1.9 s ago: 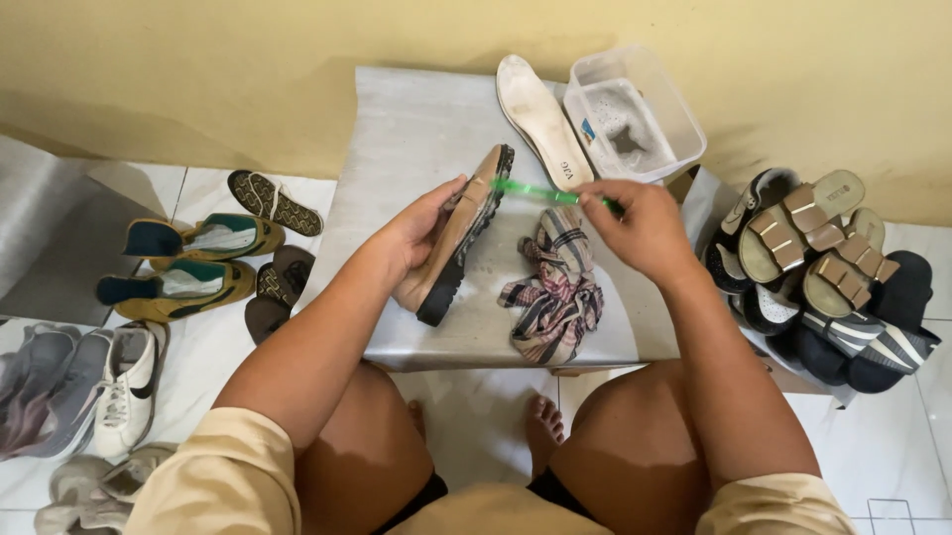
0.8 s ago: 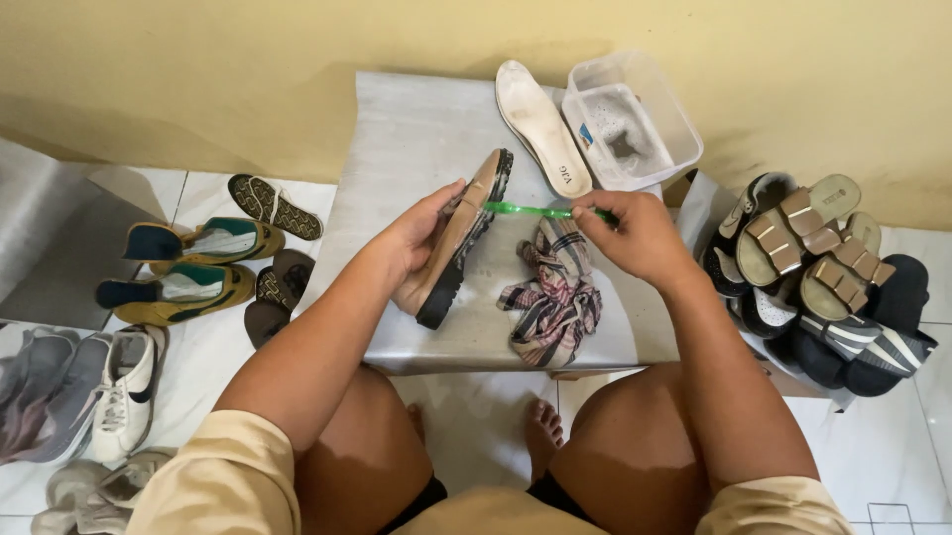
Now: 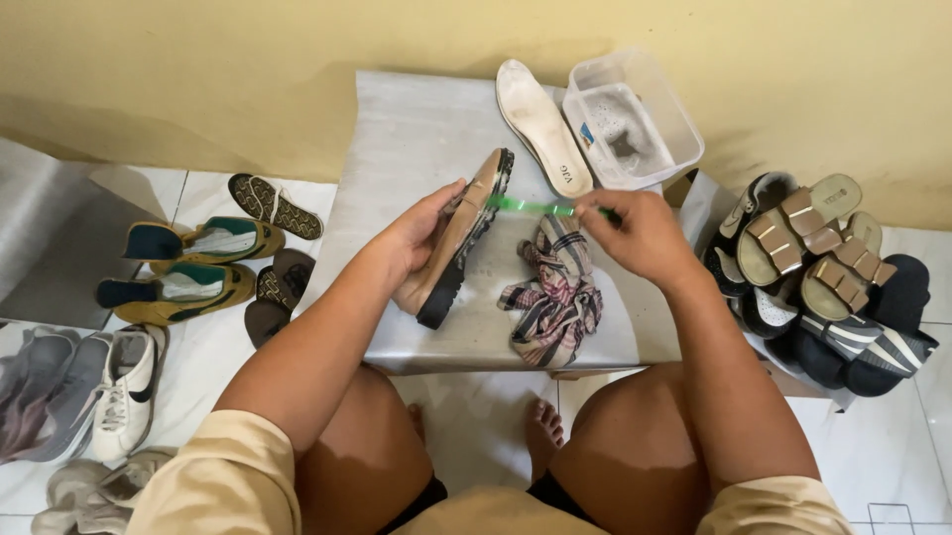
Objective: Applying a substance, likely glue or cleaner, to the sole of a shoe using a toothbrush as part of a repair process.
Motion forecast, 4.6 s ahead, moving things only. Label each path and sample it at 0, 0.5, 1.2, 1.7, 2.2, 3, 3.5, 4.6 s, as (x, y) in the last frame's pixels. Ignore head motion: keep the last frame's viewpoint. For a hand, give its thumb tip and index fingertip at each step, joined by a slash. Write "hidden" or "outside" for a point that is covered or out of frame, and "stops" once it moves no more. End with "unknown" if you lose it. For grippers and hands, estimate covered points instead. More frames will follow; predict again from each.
tan loafer with black sole: (455, 241) (457, 240) (454, 241) (456, 242) (456, 239) (454, 241) (454, 240) (465, 194)
green toothbrush: (547, 208) (555, 194) (546, 212) (544, 216) (550, 198) (534, 220) (617, 117) (612, 146)
left hand: (459, 178)/(477, 207) (458, 179)/(476, 206) (457, 179)/(476, 207) (457, 180)/(476, 208) (456, 179)/(476, 206) (457, 178)/(475, 207) (457, 177)/(475, 207) (508, 206)/(508, 206)
right hand: (588, 217)/(578, 210) (594, 204)/(585, 199) (586, 212)/(578, 211) (584, 218)/(574, 218) (590, 202)/(583, 207) (571, 215)/(567, 221) (652, 164)/(643, 145) (638, 181)/(624, 156)

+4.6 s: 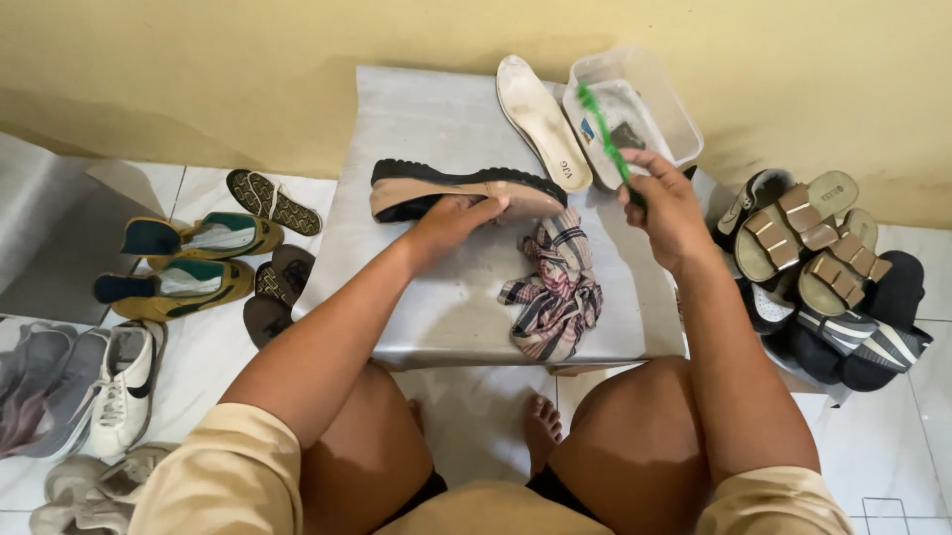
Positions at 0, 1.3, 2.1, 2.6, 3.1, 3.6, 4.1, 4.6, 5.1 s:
tan loafer with black sole: (464, 189) (458, 209) stops
green toothbrush: (610, 143) (540, 184) (549, 171) (581, 142) (578, 169) (531, 185) (536, 182) (546, 176) (561, 165)
left hand: (507, 201)/(506, 202) (531, 223)/(522, 217) stops
right hand: (635, 177)/(622, 153) (582, 202)/(558, 186) (590, 199)/(566, 179) (615, 181)/(592, 150) (614, 210)/(600, 200) (570, 212)/(541, 188) (574, 209)/(549, 189) (581, 204)/(559, 180) (593, 194)/(574, 169)

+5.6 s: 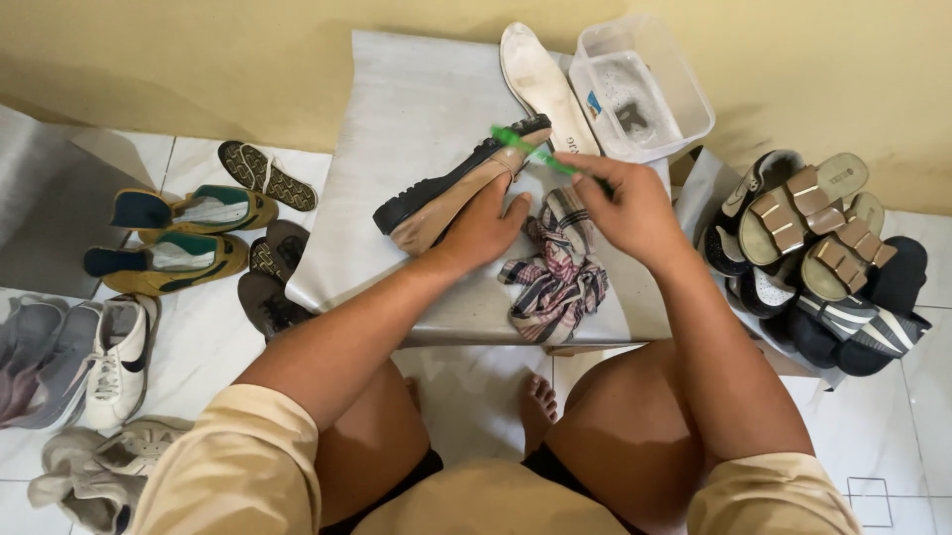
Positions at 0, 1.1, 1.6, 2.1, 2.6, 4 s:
tan loafer with black sole: (457, 186) (462, 179) (457, 174) (458, 179) (474, 185) (495, 195)
green toothbrush: (546, 159) (573, 150) (654, 146) (669, 157) (713, 184) (652, 129)
left hand: (528, 206)/(526, 190) (525, 201)/(519, 187) (507, 185)/(490, 203) (505, 183)/(486, 205) (507, 187)/(487, 212) (477, 202)/(483, 212)
right hand: (587, 185)/(561, 162) (607, 179)/(590, 156) (680, 180)/(660, 153) (698, 201)/(679, 171) (737, 222)/(724, 198) (674, 167)/(672, 144)

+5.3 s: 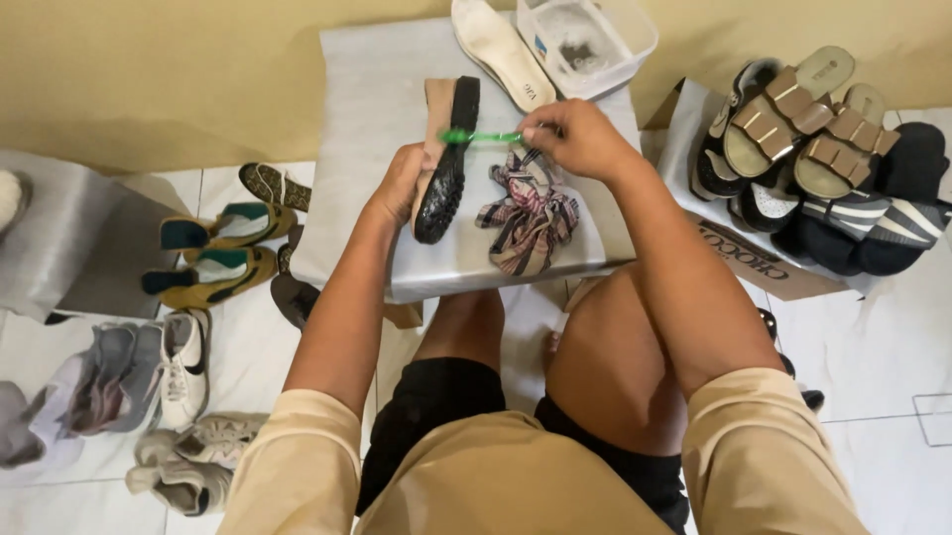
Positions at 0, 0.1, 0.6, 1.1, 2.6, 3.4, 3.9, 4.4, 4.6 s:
green toothbrush: (497, 137) (494, 147) (509, 111) (522, 100) (512, 132) (513, 118) (507, 135) (509, 128) (516, 110)
right hand: (533, 140)/(523, 136) (529, 146)/(519, 146) (538, 118)/(533, 118) (554, 109)/(550, 111) (542, 138)/(533, 133) (544, 130)/(538, 128) (543, 140)/(534, 137) (540, 133)/(536, 134) (544, 120)/(543, 121)

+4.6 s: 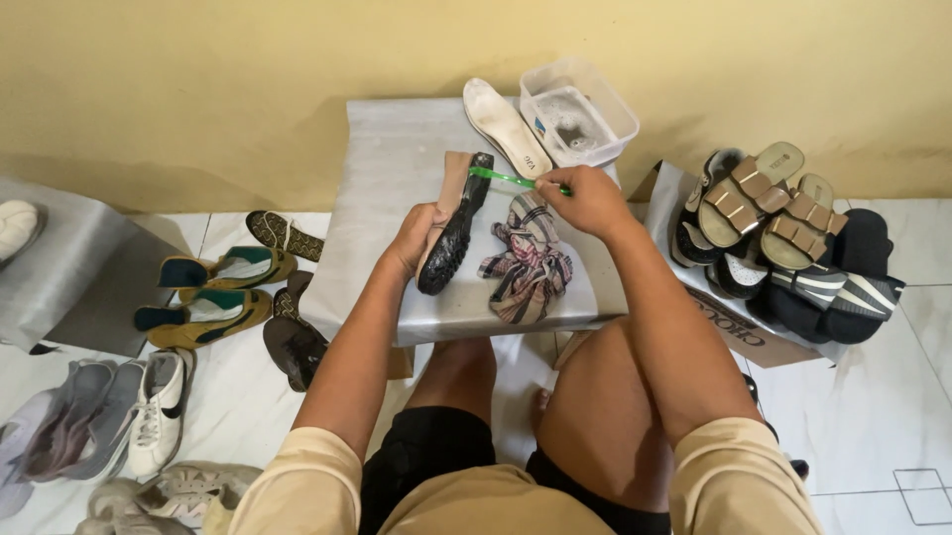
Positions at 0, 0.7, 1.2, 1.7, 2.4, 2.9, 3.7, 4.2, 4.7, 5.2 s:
green toothbrush: (516, 180) (508, 205) (579, 141) (582, 147) (545, 156) (516, 191) (500, 205) (498, 217) (507, 214) (520, 207)
left hand: (444, 215)/(453, 231) (448, 217)/(455, 233) (447, 213)/(455, 230) (434, 210)/(450, 211) (474, 184)/(454, 190) (469, 189)/(453, 184) (450, 186)/(458, 191) stops
right hand: (541, 190)/(539, 190) (538, 210)/(533, 211) (600, 135)/(591, 135) (586, 167)/(590, 152) (569, 172)/(557, 180) (540, 198)/(539, 209) (526, 210)/(515, 206) (524, 219)/(512, 214) (534, 218)/(520, 209) (547, 212)/(538, 203)

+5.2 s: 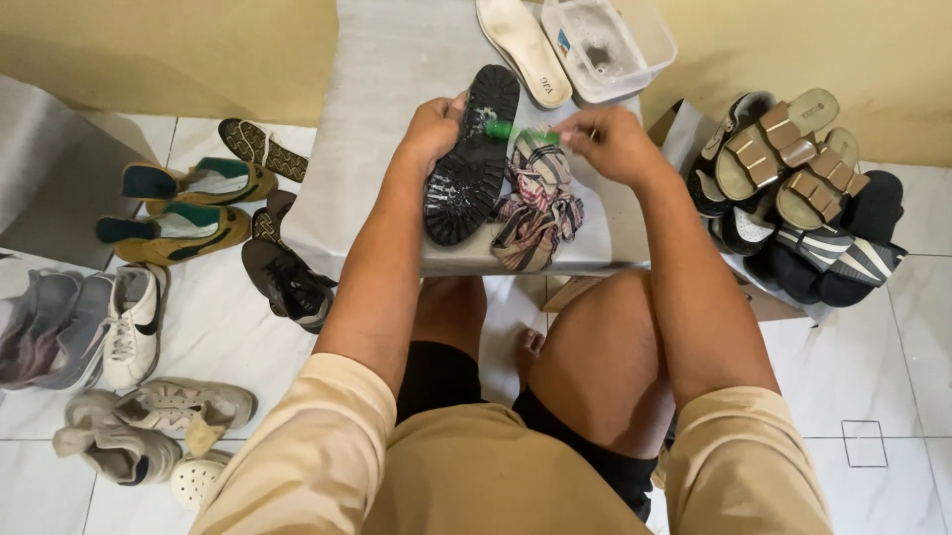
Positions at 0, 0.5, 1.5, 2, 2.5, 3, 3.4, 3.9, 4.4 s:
green toothbrush: (537, 135) (543, 128) (542, 132) (518, 155) (507, 164) (506, 164) (530, 150) (534, 139) (518, 133)
right hand: (567, 143)/(557, 131) (574, 135)/(563, 130) (572, 141)/(563, 136) (547, 159)/(534, 154) (537, 166)/(522, 167) (537, 166)/(522, 165) (563, 153)/(548, 148) (566, 145)/(553, 139) (548, 141)/(535, 133)

